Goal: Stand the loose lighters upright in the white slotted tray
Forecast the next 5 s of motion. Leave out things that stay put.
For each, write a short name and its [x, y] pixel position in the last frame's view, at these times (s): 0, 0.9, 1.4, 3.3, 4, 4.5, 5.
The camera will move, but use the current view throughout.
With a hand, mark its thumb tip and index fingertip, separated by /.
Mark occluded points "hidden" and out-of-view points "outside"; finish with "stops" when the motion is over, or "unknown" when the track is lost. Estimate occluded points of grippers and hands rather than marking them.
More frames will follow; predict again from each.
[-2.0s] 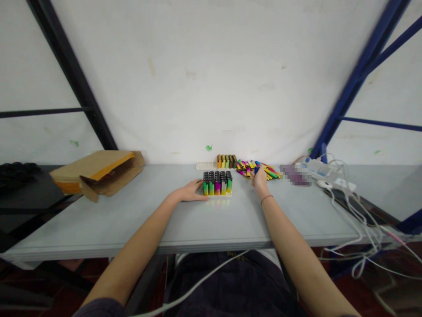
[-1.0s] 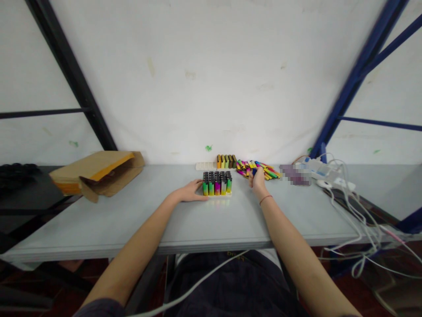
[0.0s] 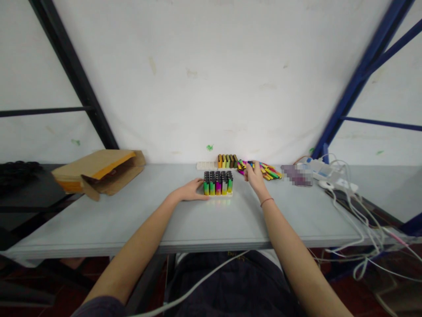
tray full of multicolored lighters: [218, 183] [215, 180] [215, 180] hidden [206, 159] stops
white slotted tray: [207, 166] [207, 166] [207, 166] [215, 181] [221, 180] [223, 181] [224, 182]
blue and yellow lighter: [246, 173] [228, 181] [226, 181] hidden [215, 162] stops
magenta and yellow lighter: hidden hidden hidden hidden hidden [254, 173] [248, 165]
right hand: [244, 164]/[245, 166] [230, 178]/[228, 172] [229, 176]/[227, 174] [221, 191]/[217, 186] [237, 177]/[233, 177] [252, 174]/[249, 174] [247, 167]/[246, 171]

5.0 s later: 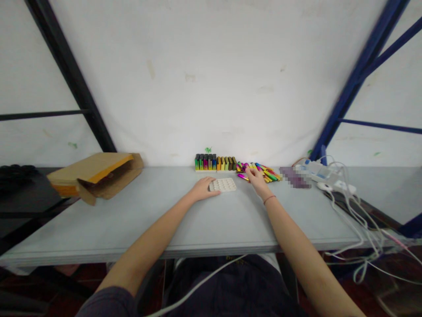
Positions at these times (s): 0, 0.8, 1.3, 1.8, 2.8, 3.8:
white slotted tray: [223, 185] [224, 187] [224, 187] [224, 187] [230, 194] [231, 193]
magenta and yellow lighter: [247, 167] [238, 175] [243, 176] [247, 178] [228, 179] [219, 181]
left hand: [219, 193]/[216, 181] [217, 197]/[214, 180] [216, 197]/[214, 183] [217, 197]/[214, 184] [221, 203]/[221, 187] [222, 203]/[219, 186]
right hand: [245, 170]/[244, 174] [240, 170]/[240, 184] unknown

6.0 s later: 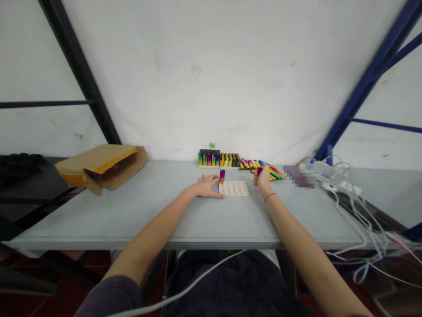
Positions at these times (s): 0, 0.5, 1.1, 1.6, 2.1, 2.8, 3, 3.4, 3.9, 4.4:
magenta and yellow lighter: hidden [260, 172] [236, 173] [226, 175] [223, 179] stops

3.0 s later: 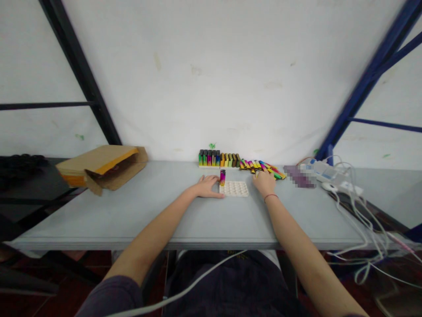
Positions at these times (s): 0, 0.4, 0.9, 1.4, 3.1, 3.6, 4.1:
right hand: [255, 176]/[258, 176] [258, 177]/[256, 176] [250, 165]/[249, 172] [248, 167]/[250, 169] unknown

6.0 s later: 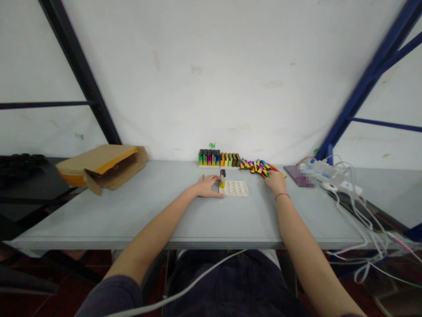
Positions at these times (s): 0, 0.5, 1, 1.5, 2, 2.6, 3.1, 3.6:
green and yellow lighter: hidden [269, 165] [256, 171] [259, 172] [261, 172] [255, 171] [227, 181] [222, 185]

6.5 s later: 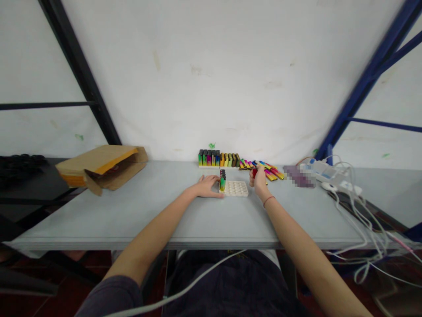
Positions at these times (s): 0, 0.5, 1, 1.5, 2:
red and yellow lighter: [255, 173] [255, 173] [254, 173] [231, 179] [224, 184]
right hand: [258, 163]/[254, 174] [259, 163]/[255, 173] [257, 163]/[252, 173] [231, 171]/[231, 176] [226, 179]/[223, 178]

